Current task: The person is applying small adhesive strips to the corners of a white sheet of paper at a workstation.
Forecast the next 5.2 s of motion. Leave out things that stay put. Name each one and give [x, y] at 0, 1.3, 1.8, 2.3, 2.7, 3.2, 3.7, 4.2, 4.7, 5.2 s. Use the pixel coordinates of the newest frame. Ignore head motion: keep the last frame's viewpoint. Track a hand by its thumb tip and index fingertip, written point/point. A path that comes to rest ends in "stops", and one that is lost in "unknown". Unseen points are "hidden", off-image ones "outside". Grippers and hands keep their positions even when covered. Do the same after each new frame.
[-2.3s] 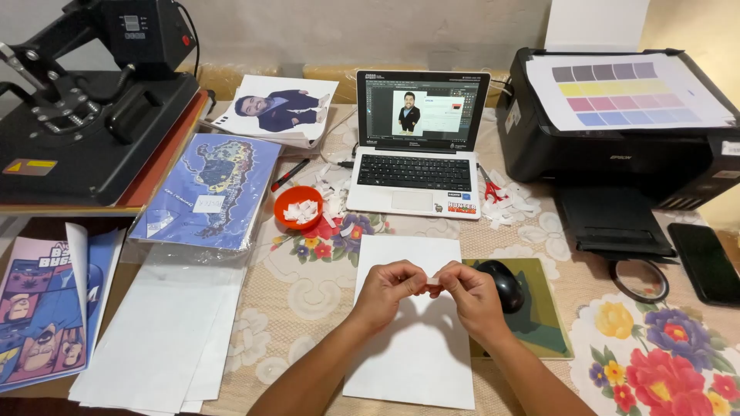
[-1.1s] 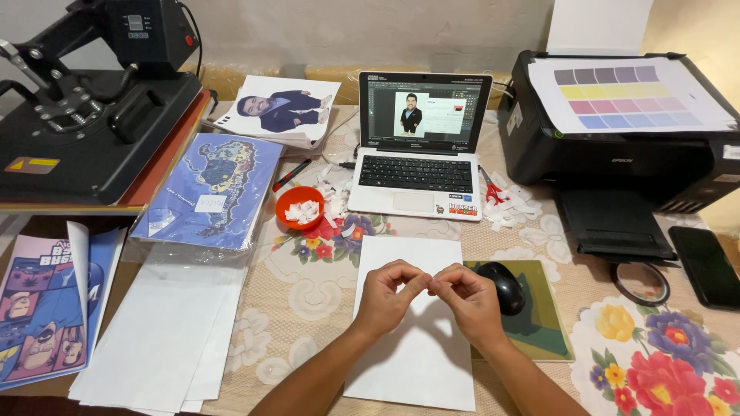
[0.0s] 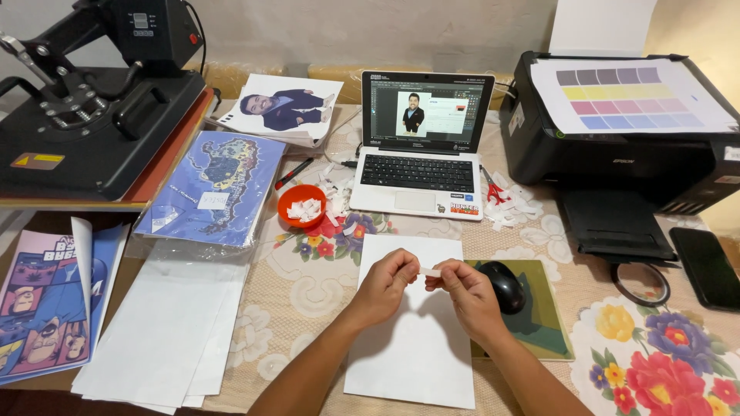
white sheet of paper: [412, 318] [412, 318] [412, 318] [412, 318] [412, 318] [412, 317] [413, 316] [413, 318] [420, 310] [404, 213]
small adhesive strip with white backing: [430, 273] [430, 274] [367, 230] hidden hidden hidden hidden hidden hidden hidden
left hand: [415, 264]/[415, 276] [425, 275]/[426, 280] [361, 229]/[363, 223] [285, 208]/[287, 211] [346, 242]/[339, 229] [378, 266]/[360, 254] [401, 258]/[386, 221] [424, 271]/[412, 240] [434, 256]/[445, 222] outside/[508, 386]
right hand: [445, 271]/[433, 274] [439, 276]/[440, 281] [434, 274]/[426, 278] [430, 281]/[432, 275] [430, 284]/[437, 270] [441, 271]/[450, 258] [434, 281]/[450, 257] [444, 273]/[455, 248] [472, 259]/[466, 232] [479, 238]/[486, 216]

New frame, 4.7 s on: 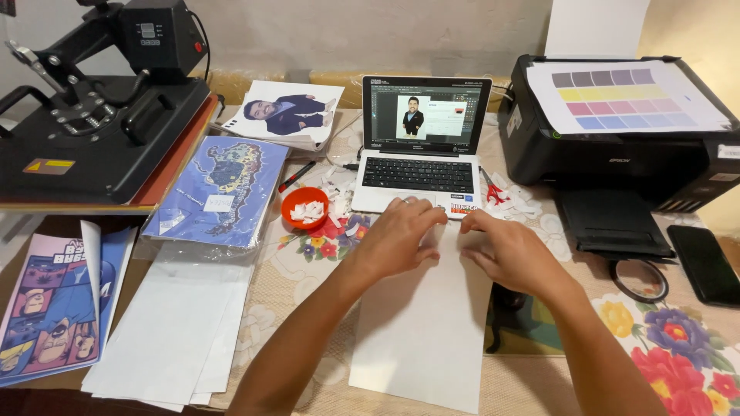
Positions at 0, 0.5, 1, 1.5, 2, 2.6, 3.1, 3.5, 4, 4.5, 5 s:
white sheet of paper: [421, 306] [404, 210] [362, 242] [355, 247] [356, 243] [377, 246] stops
left hand: [434, 255]/[444, 221] outside/[508, 380] [423, 289]/[414, 259] [432, 293]/[422, 262] [418, 289]/[412, 263] [424, 295]/[429, 300] [425, 295]/[432, 289] [426, 295]/[436, 296] [425, 296]/[434, 297] [427, 295]/[437, 284] [427, 295]/[437, 280]
right hand: [471, 258]/[465, 232] [477, 236]/[483, 215] [441, 296]/[450, 279] [445, 268]/[450, 263] [455, 288]/[461, 285] [456, 294]/[454, 307] [455, 294]/[453, 303] [449, 294]/[451, 302] [449, 294]/[446, 300] [453, 290]/[452, 303] [448, 293]/[451, 307]

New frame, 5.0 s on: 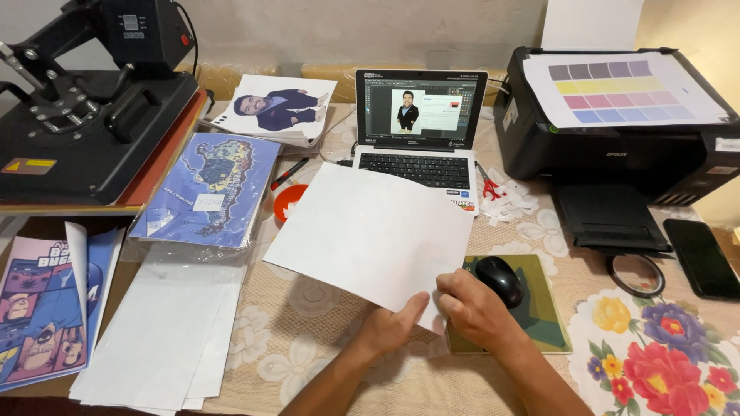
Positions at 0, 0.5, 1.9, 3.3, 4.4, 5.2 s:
white sheet of paper: [375, 242] [375, 242] [380, 249] [376, 249] [357, 240] [364, 240]
left hand: [425, 292]/[436, 277] [425, 293]/[431, 278] [425, 298]/[428, 289] [425, 299]/[424, 280] [420, 300]/[419, 269] [419, 295]/[415, 269]
right hand: [447, 289]/[450, 304] [446, 289]/[444, 303] [446, 294]/[444, 304] [453, 293]/[452, 305] [440, 287]/[443, 283] [438, 291]/[438, 282]

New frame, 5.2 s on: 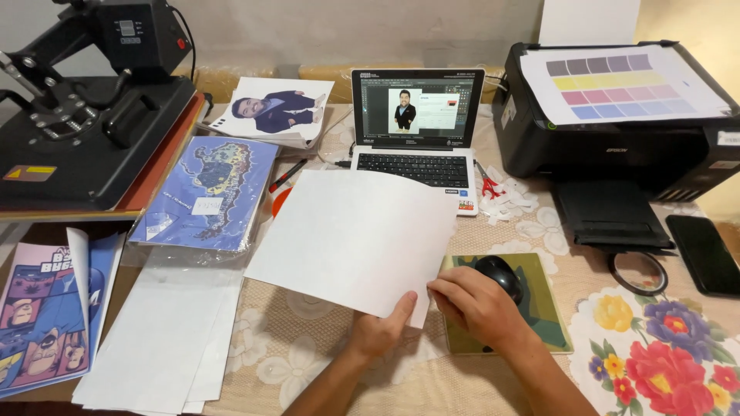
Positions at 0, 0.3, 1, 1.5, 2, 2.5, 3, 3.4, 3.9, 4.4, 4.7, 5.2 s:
white sheet of paper: [358, 243] [359, 227] [375, 237] [374, 239] [388, 243] [372, 241] [372, 240] [378, 241] [370, 239] [371, 242] [379, 242] [378, 244]
left hand: [415, 297]/[411, 271] [418, 297]/[420, 273] [409, 290]/[406, 268] [413, 293]/[404, 272] [409, 292]/[403, 279] [405, 293]/[394, 267] [413, 298]/[406, 293] [412, 296]/[405, 278] [406, 295]/[392, 267] [412, 300]/[404, 287] [410, 299]/[395, 271] [407, 298]/[394, 272]
right hand: [433, 293]/[433, 284] [429, 285]/[434, 285] [436, 288]/[437, 293] [433, 291]/[437, 295] [437, 289]/[441, 300] [436, 296]/[431, 292] [440, 290]/[442, 300] stops

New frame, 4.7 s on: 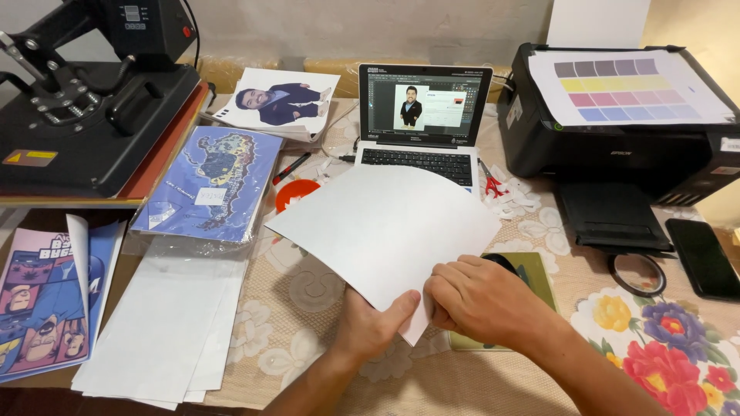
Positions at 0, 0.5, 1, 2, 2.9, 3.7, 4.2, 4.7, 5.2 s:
white sheet of paper: [385, 237] [385, 239] [370, 230] [415, 248] [351, 248] [390, 312] stops
small curled adhesive strip: hidden hidden hidden hidden [484, 299] [464, 288] [437, 281] [441, 284] [442, 284]
left hand: [415, 294]/[400, 266] [412, 293]/[399, 267] [410, 292]/[397, 264] [399, 285]/[395, 256] [406, 313]/[398, 287] unknown
right hand: [448, 288]/[445, 300] [446, 289]/[445, 300] [439, 301]/[433, 292] [452, 309]/[444, 307] [486, 304]/[501, 294] [464, 288]/[480, 287] [435, 285]/[451, 289] [440, 288]/[458, 291] [440, 289]/[459, 293]

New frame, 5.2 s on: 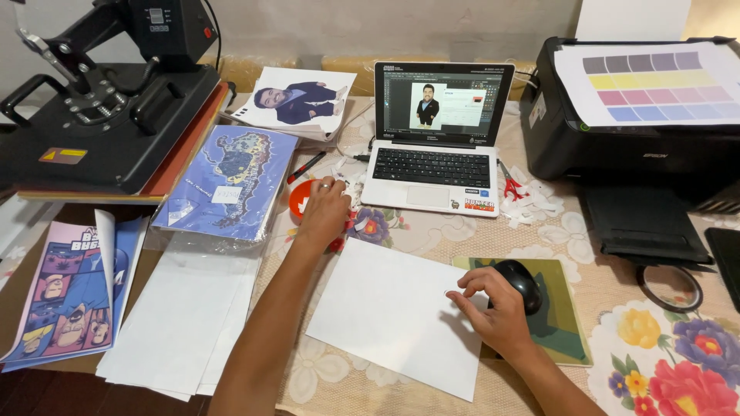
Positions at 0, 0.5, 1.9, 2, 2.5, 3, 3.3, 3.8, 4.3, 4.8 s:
small curled adhesive strip: [452, 290] [450, 293] [455, 279] [454, 281] [461, 272] [453, 267] [453, 271] stops
small white backing paper strip: hidden hidden hidden hidden [377, 167] [449, 259] [448, 269] stops
left hand: [339, 208]/[343, 209] [340, 192]/[346, 192] [343, 182]/[345, 187] [350, 185]/[344, 187] [371, 181]/[374, 176] [433, 265]/[442, 257] [436, 273]/[446, 263] [439, 276]/[437, 262] stops
right hand: [450, 296]/[469, 301] [449, 298]/[467, 302] [460, 286]/[467, 281] [461, 287]/[466, 283] [468, 282]/[473, 278] [454, 274]/[473, 262] [453, 282]/[475, 269] stops

